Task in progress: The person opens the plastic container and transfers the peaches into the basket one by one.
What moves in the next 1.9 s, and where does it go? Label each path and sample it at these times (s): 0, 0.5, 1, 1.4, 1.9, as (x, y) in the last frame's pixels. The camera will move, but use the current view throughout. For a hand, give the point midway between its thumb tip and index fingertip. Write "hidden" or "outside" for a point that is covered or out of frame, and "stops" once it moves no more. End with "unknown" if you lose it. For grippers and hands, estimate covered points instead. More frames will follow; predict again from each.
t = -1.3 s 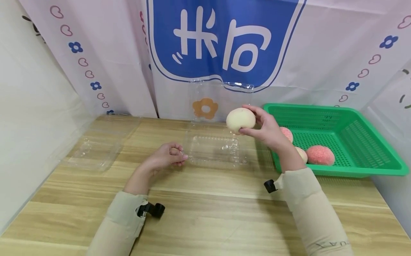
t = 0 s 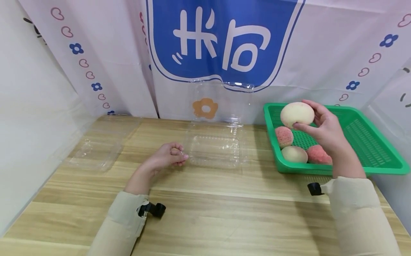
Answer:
pale yellow peach: (297, 115) (311, 121) (312, 126) (307, 131) (307, 134)
right hand: (292, 112) (305, 117) (305, 122) (300, 127) (300, 129)

